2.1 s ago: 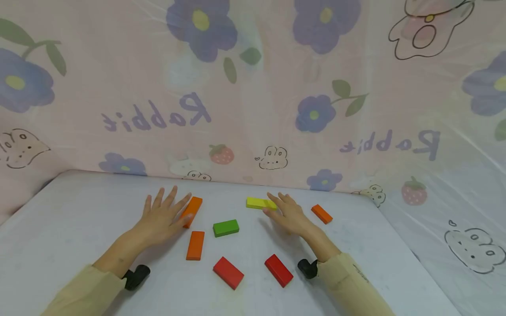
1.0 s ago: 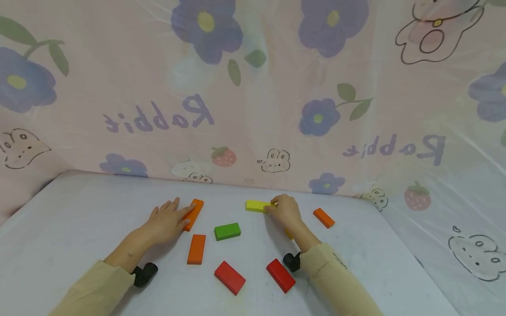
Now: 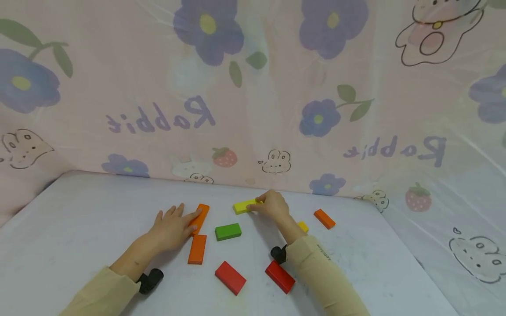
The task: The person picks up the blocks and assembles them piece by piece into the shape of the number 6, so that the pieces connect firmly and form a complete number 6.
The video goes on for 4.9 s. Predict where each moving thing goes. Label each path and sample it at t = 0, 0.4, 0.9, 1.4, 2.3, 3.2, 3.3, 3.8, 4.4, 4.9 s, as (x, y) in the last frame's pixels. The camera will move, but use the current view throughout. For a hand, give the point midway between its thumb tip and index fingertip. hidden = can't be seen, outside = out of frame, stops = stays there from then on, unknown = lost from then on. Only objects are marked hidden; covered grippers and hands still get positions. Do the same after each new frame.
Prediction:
lemon-yellow block: (247, 206) (239, 206) (230, 204) (222, 201) (217, 199) stops
right hand: (255, 205) (247, 203) (237, 201) (227, 198) (222, 196) (229, 205) (230, 211) (232, 229) (230, 235) (224, 237)

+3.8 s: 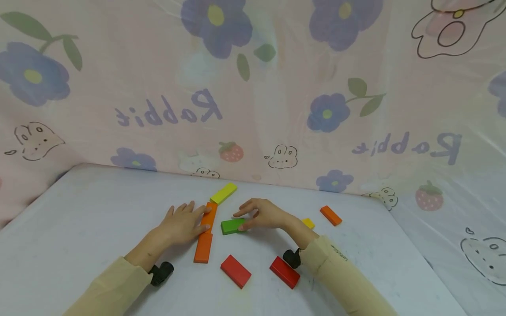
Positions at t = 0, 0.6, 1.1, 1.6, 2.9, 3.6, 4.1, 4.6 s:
right hand: (238, 224) (235, 230) (230, 231) (232, 231) (265, 243) (273, 254) (277, 267) (283, 276)

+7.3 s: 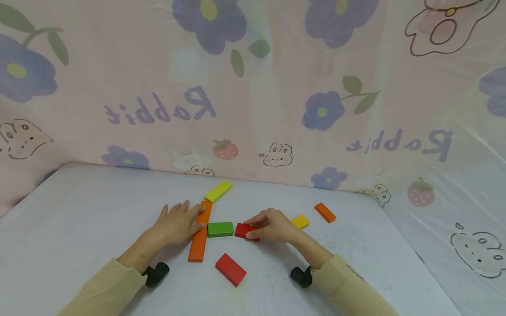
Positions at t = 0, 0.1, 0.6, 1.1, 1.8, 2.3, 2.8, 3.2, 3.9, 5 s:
golden-yellow block: (299, 223) (299, 223) (299, 223) (299, 223) (299, 223) (299, 225) (294, 229) (288, 234) (277, 236) (270, 236)
right hand: (247, 231) (246, 230) (245, 229) (260, 226) (290, 223) (297, 227) (294, 230) (289, 235) (277, 236) (271, 237)

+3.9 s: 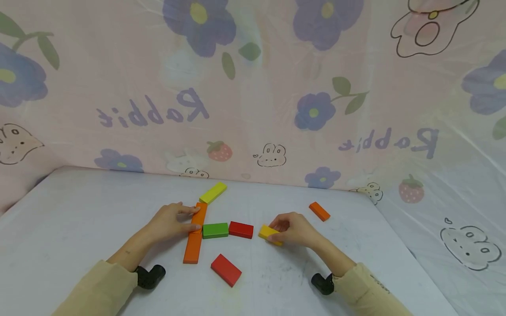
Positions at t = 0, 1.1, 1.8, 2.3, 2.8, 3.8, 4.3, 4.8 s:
orange block: (319, 212) (319, 212) (319, 212) (319, 212) (318, 208) (311, 215) (304, 220) (296, 227)
right hand: (272, 236) (266, 237) (293, 212) (309, 208) (316, 207) (315, 214) (306, 220) (300, 227)

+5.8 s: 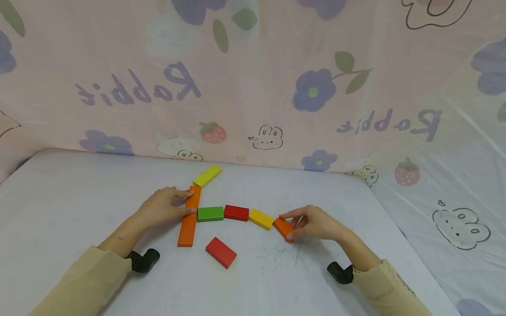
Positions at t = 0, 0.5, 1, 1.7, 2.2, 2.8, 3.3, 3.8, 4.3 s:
orange block: (285, 230) (282, 240) (275, 244) (268, 242) (267, 241) (265, 246) (260, 246) stops
right hand: (287, 229) (286, 236) (279, 240) (274, 239) (273, 231) (272, 237) (269, 237) (268, 239) (266, 240)

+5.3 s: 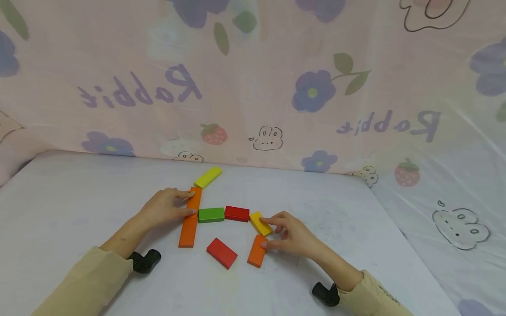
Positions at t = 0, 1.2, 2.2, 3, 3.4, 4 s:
light red block: (222, 253) (222, 253) (222, 253) (225, 257) (230, 260) (232, 260)
left hand: (195, 204) (199, 205) (218, 245) (226, 261) (232, 264) (235, 264)

